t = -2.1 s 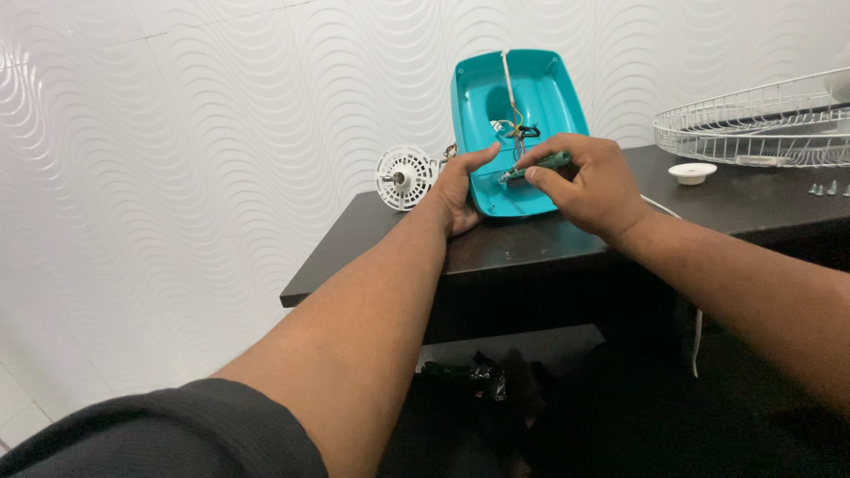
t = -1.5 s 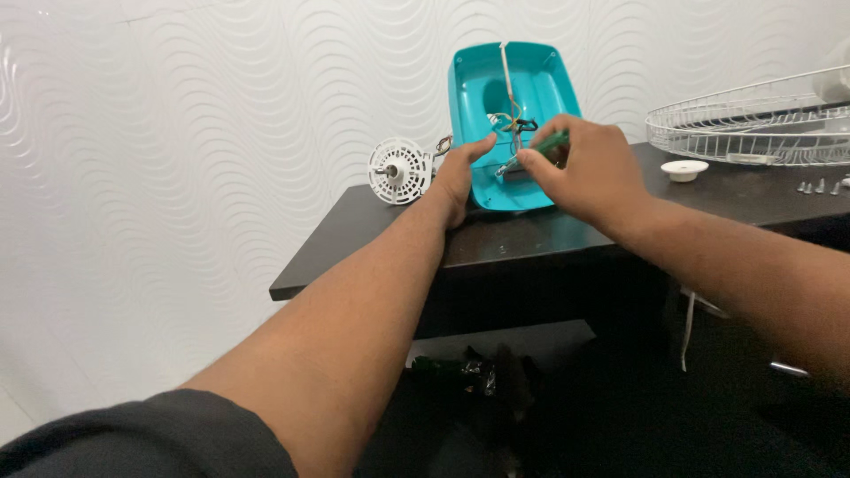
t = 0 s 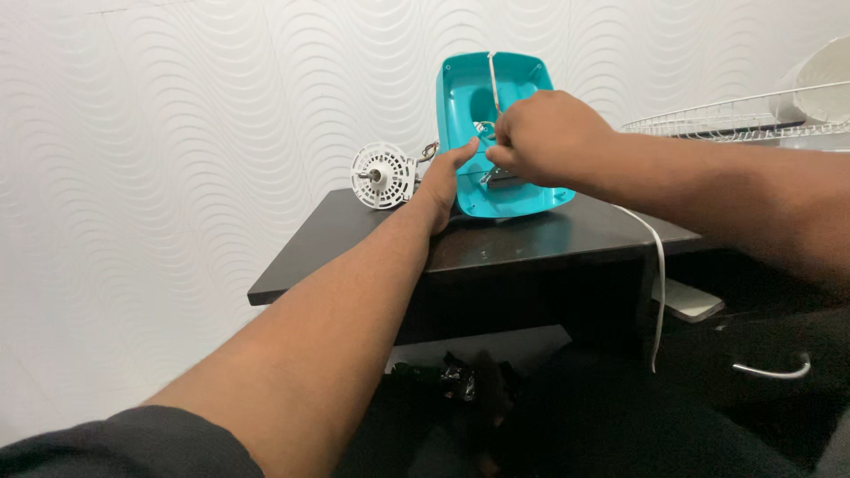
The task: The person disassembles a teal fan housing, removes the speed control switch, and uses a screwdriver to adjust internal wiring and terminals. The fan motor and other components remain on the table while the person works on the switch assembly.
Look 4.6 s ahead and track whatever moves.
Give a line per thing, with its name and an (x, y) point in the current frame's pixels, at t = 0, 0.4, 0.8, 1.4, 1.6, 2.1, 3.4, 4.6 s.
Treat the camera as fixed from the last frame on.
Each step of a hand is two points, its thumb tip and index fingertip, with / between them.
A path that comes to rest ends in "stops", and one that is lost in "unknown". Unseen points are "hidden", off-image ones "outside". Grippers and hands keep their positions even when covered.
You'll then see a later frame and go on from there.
green-handled screwdriver: (494, 171) (495, 175) (498, 175) (502, 174) (504, 174) hidden (572, 137) (630, 185)
left hand: (476, 137)/(490, 148) (473, 138)/(484, 152) (470, 140)/(478, 154) (471, 144)/(479, 160) (473, 147)/(476, 165) (471, 142)/(476, 169) (474, 138)/(473, 156) (436, 124)/(460, 175)
right hand: (502, 155)/(520, 157) (500, 175)/(510, 162) (496, 179)/(512, 172) (525, 188)/(531, 188) (510, 181)/(516, 189) (505, 190)/(527, 184) (578, 151)/(577, 165) (632, 199)/(636, 206)

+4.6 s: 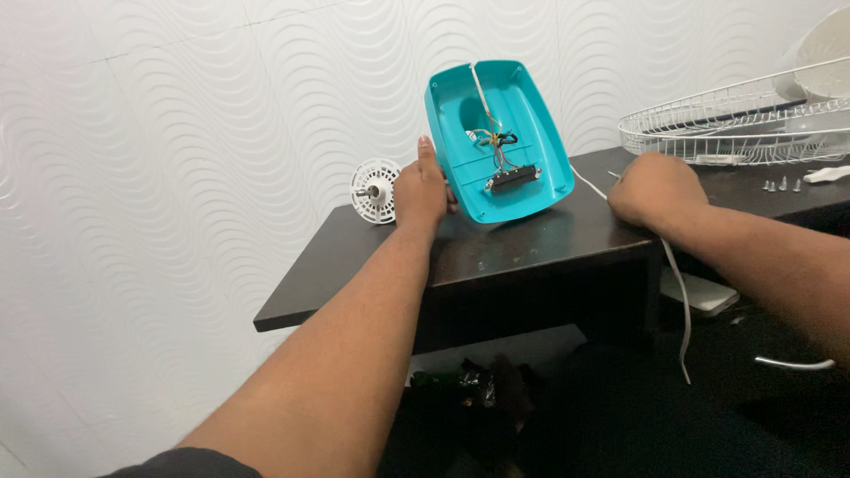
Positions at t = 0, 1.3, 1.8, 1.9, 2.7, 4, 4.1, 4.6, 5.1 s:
teal fan base housing: (499, 141) (488, 141) (493, 138) (501, 138) (526, 130) (482, 153) (480, 152) (464, 156) (469, 145)
green-handled screwdriver: (620, 178) hidden (645, 199) stops
left hand: (421, 137)/(451, 183) (420, 154)/(430, 176) (399, 175)/(393, 180) (404, 180)/(391, 178) (411, 193)/(384, 206) (439, 164)/(450, 175) (439, 166)/(448, 177) (413, 165)/(396, 173) (476, 165)/(468, 134)
right hand: (625, 191)/(630, 197) (552, 150)/(561, 160) (459, 183)/(504, 135) (457, 190)/(515, 135) (496, 208)/(529, 133) (530, 146)/(539, 140) (535, 144)/(542, 138) (533, 140)/(531, 137) (491, 167)/(489, 162)

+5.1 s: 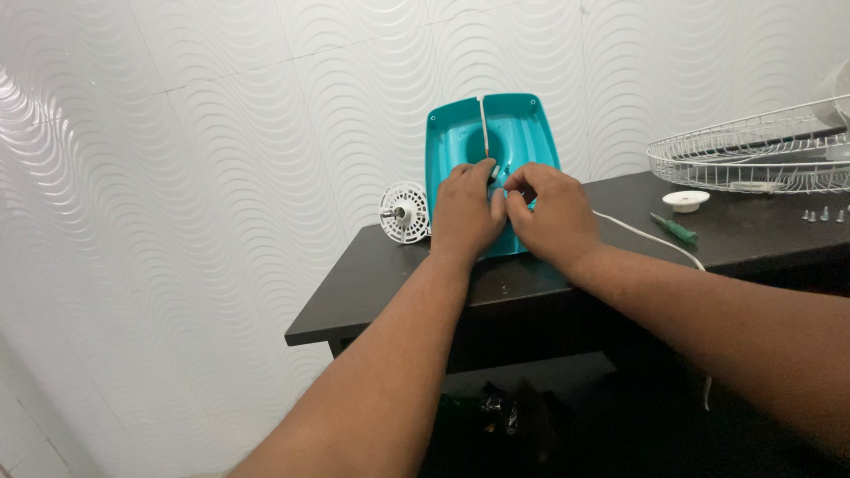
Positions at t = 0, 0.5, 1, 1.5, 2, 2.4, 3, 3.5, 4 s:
white cylindrical capacitor: hidden hidden hidden hidden (477, 156) (486, 183) (491, 159) (479, 158) (489, 144)
left hand: (498, 189)/(490, 158) (467, 178)/(459, 152) (464, 180)/(452, 158) (468, 181)/(461, 163) (476, 181)/(465, 167) (470, 163)/(468, 168) (487, 158)/(476, 175) (487, 155)/(478, 172) (492, 143)/(486, 125)
right hand: (513, 192)/(510, 187) (475, 154)/(465, 153) (473, 176)/(480, 173) (463, 168)/(477, 168) (483, 134)/(506, 127) (484, 197)/(496, 186) (489, 180)/(512, 172) (511, 174)/(518, 166) (544, 175)/(566, 148)

